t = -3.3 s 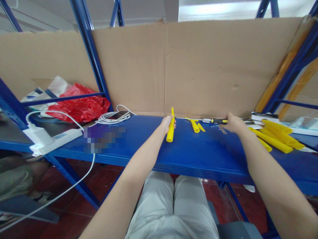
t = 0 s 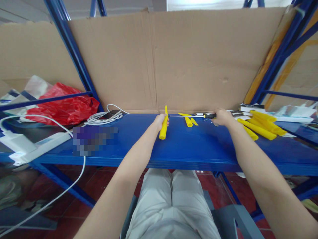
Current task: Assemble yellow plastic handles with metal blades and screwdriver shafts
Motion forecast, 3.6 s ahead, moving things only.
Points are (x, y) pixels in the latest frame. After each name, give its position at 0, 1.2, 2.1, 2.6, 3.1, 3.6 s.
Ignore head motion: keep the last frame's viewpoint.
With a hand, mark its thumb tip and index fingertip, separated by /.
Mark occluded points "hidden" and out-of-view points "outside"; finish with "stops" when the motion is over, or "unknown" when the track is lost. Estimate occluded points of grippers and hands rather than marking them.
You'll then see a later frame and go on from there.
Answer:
yellow plastic scraper handle: (164, 125) (167, 124) (178, 127) (178, 127) (174, 126) (193, 122)
black and yellow screwdriver: (203, 116) (193, 123) (180, 128) stops
left hand: (166, 114)/(168, 115) (168, 112)/(171, 113) (183, 115)/(186, 118) (184, 115)/(187, 117) (178, 114)/(182, 115) (196, 112)/(199, 113)
right hand: (211, 118)/(211, 115) (201, 124)/(200, 122) (185, 117)/(185, 118) (186, 117)/(188, 117) (209, 117)/(207, 119) (212, 120)/(211, 122)

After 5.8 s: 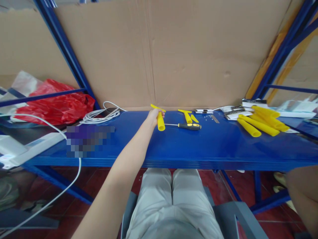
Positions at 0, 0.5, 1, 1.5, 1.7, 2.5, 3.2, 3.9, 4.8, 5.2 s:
black and yellow screwdriver: (179, 125) (179, 125) (179, 125) (179, 125) (180, 123) (204, 104) (202, 106) (201, 106) (201, 111) (201, 110)
left hand: (161, 111)/(163, 107) (162, 111)/(164, 108) (163, 114)/(162, 109) (164, 119)/(159, 111) stops

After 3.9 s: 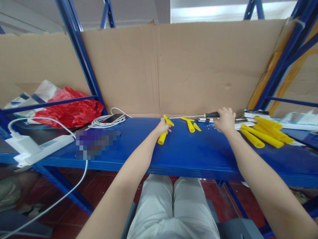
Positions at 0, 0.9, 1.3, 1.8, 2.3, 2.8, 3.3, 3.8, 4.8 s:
right hand: (215, 117)/(212, 113) (210, 123)/(212, 119) (210, 122)/(214, 120) (212, 122)/(210, 121) (211, 126)/(212, 121) (210, 127)/(212, 121) (210, 124)/(213, 119) (210, 123)/(208, 118) (212, 124)/(211, 120)

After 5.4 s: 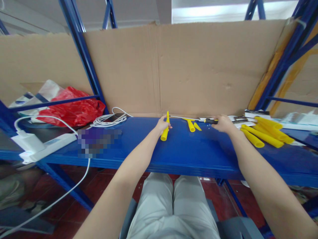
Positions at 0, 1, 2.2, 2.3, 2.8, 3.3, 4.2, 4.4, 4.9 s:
yellow plastic scraper handle: (166, 128) (166, 128) (166, 128) (166, 128) (164, 125) (171, 128) (178, 131) stops
black and yellow screwdriver: (204, 120) (204, 122) (205, 122) (205, 122) (203, 124) (188, 132) stops
left hand: (170, 126)/(167, 116) (170, 126)/(168, 116) (170, 126)/(168, 116) (170, 125)/(168, 116) (167, 121)/(163, 110) (176, 127)/(177, 113) (183, 132)/(189, 118) stops
right hand: (211, 124)/(211, 122) (210, 126)/(211, 122) (212, 126)/(212, 122) (212, 126)/(212, 122) (210, 127)/(210, 124) (191, 137)/(194, 137) (190, 121)/(190, 122) stops

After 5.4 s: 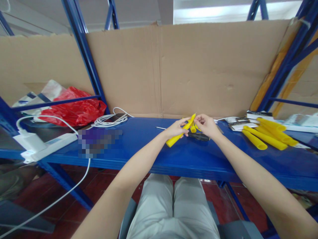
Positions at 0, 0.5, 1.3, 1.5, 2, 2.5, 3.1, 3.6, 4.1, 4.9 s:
yellow plastic scraper handle: (181, 132) (171, 126) (183, 130) (194, 129) (209, 127) (207, 125) (180, 121) (187, 127) stops
left hand: (188, 132)/(192, 117) (177, 123)/(177, 111) (190, 127)/(191, 116) (202, 127)/(202, 117) (215, 125)/(217, 121) (212, 123)/(213, 121) (181, 122)/(190, 108) (182, 132)/(196, 125) (182, 132)/(196, 127) (180, 131)/(193, 125)
right hand: (192, 119)/(194, 121) (198, 118)/(199, 119) (216, 126)/(215, 127) (218, 125)/(218, 124) (225, 122)/(223, 122) (223, 121)/(221, 121) (212, 129)/(206, 130) (211, 129)/(206, 128) (208, 126)/(203, 126) (218, 123)/(221, 127)

